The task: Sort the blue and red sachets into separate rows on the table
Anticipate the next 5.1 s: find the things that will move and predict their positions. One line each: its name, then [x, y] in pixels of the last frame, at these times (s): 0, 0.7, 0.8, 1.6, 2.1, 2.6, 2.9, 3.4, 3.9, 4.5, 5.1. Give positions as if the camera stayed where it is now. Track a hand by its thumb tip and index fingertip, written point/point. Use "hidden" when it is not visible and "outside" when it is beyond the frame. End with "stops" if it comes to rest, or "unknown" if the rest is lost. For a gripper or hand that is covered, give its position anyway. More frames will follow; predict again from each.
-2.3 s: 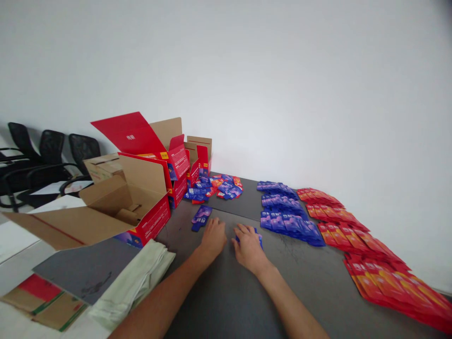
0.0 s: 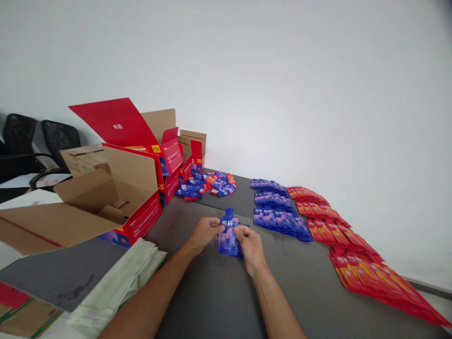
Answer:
pile of blue and red sachets: [209, 186] [209, 186] [209, 186] [209, 186] [209, 186] [209, 186] [209, 186] [211, 184] [211, 192] [209, 203] [207, 209]
left hand: [228, 227]/[225, 230] [223, 232]/[223, 227] [223, 232]/[223, 231] [233, 260]/[237, 235] [234, 253]/[237, 230] [206, 209]/[210, 198] [207, 193]/[204, 182] [212, 188]/[206, 181] [214, 196]/[210, 191] [212, 213]/[207, 204] [239, 249]/[242, 235]
right hand: [236, 227]/[231, 230] [241, 258]/[238, 237] [241, 257]/[237, 238] [241, 258]/[239, 240] [237, 238]/[234, 229] [213, 209]/[210, 201] [217, 191]/[217, 185] [215, 184]/[220, 180] [214, 193]/[217, 188] [217, 203]/[220, 196] [243, 247]/[240, 235]

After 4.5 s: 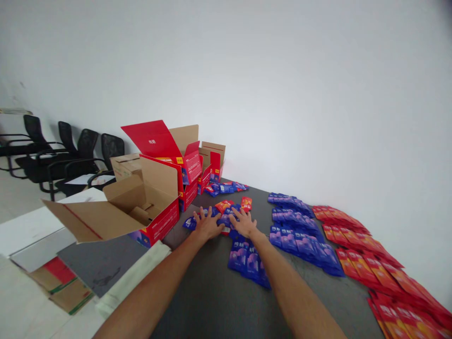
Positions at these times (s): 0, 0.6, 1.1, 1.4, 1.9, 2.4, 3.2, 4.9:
blue sachet: [239, 255] [242, 252] [252, 260] [264, 264] [295, 277] [302, 279] [314, 283] [322, 294]
overlapping pair of blue sachets: [256, 266] [257, 256] [272, 268] [287, 276] [322, 291] [337, 297] [344, 297] [365, 314]
blue sachet: hidden hidden hidden hidden hidden hidden [244, 230] [277, 266]
left hand: [225, 225]/[221, 215] [251, 270]/[255, 253] [267, 287]/[269, 267] [284, 297]/[286, 276] [328, 313]/[323, 288] unknown
right hand: [231, 216]/[234, 208] [255, 268]/[253, 253] [273, 285]/[269, 267] [291, 295]/[284, 274] [331, 310]/[319, 287] [345, 316]/[332, 292] [345, 306]/[333, 284] [277, 274]/[276, 263]

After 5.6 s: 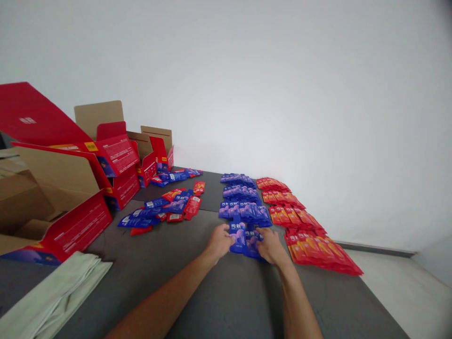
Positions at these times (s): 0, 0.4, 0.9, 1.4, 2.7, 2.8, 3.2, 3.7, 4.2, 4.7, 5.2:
blue sachet: [237, 235] [243, 239] [246, 241] stops
blue sachet: hidden hidden [180, 203] [180, 203] [208, 223] [210, 223] [207, 232] [206, 232] [204, 235] [214, 227] [202, 229]
left hand: [237, 240]/[234, 231] [239, 241]/[240, 230] [245, 257]/[250, 242] [239, 246]/[245, 231] [211, 232]/[205, 215] [215, 236]/[205, 216] [205, 227]/[205, 233] [205, 226]/[203, 232] [203, 228]/[204, 223] [208, 227]/[203, 216] [203, 222]/[205, 226]
right hand: [260, 242]/[256, 229] [261, 263]/[253, 235] [263, 266]/[253, 236] [248, 244]/[248, 225] [214, 226]/[210, 228] [216, 224]/[213, 230] [216, 229]/[214, 237] [219, 231]/[216, 240] [211, 235]/[212, 228] [214, 238]/[216, 225] [199, 252]/[204, 227]

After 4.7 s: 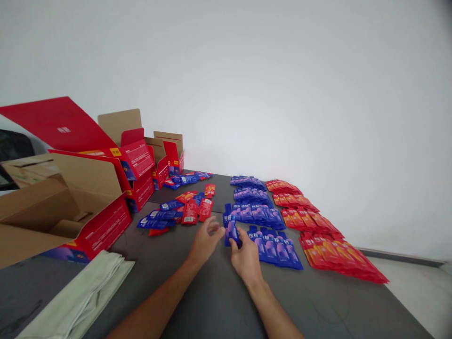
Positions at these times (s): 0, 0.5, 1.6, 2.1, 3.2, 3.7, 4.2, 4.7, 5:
blue sachet: [231, 229] [219, 231] [245, 241] [247, 242] [251, 243] stops
blue sachet: hidden hidden hidden hidden hidden [165, 217] [164, 216] [175, 229] [201, 240]
blue sachet: hidden hidden hidden hidden hidden [148, 223] [145, 221] [161, 234] [181, 251]
left hand: [225, 229]/[219, 218] [220, 224]/[221, 228] [246, 242]/[242, 229] [253, 255]/[254, 241] [258, 264]/[258, 241] [214, 241]/[217, 226] [171, 226]/[172, 212] [188, 230]/[192, 230] [210, 239]/[210, 237]
right hand: [231, 240]/[232, 228] [217, 254]/[221, 229] [264, 263]/[260, 241] [264, 261]/[260, 245] [265, 259]/[263, 243] [227, 243]/[222, 232] [189, 237]/[184, 228] [203, 241]/[198, 233] [219, 247]/[213, 238]

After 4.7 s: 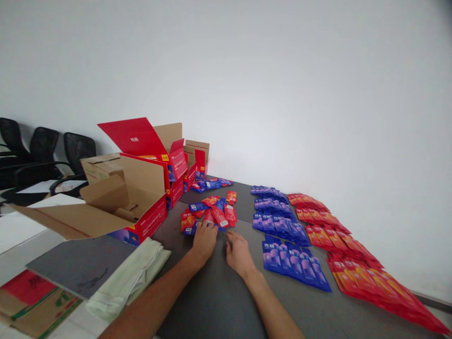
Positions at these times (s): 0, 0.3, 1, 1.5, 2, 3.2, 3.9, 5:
blue sachet: [206, 228] [228, 242] [249, 245] [251, 257] [249, 251] [261, 248] [267, 251] [268, 248]
blue sachet: [194, 231] [210, 249] [214, 256] [214, 256] [214, 256] [214, 256] [214, 256] [220, 257]
left hand: [216, 231]/[219, 232] [236, 243]/[235, 241] [248, 229]/[245, 239] [253, 236]/[248, 242] [249, 229]/[245, 237] [260, 250]/[256, 241] [265, 257]/[269, 253] [228, 259]/[234, 253]
right hand: [230, 243]/[224, 235] [244, 252]/[238, 242] [260, 238]/[255, 234] [259, 238]/[257, 244] [253, 244]/[259, 255] [285, 263]/[278, 249] [279, 272]/[272, 252] [255, 260]/[248, 247]

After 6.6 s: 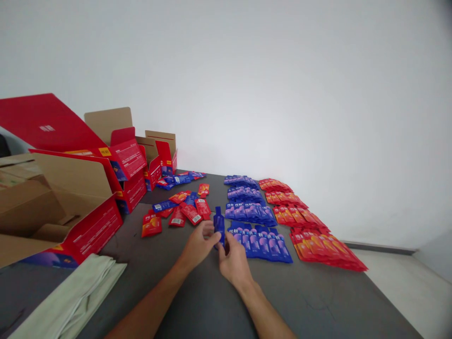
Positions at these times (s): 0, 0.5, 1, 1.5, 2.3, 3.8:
blue sachet: [220, 228] [212, 237] [229, 244] [274, 245] [285, 247] [274, 242]
left hand: [218, 235]/[216, 225] [211, 225]/[213, 225] [227, 227]/[224, 228] [271, 262]/[272, 244] [287, 262]/[285, 248] [172, 211]/[174, 205]
right hand: [221, 244]/[219, 238] [221, 242]/[220, 244] [237, 247]/[236, 250] unknown

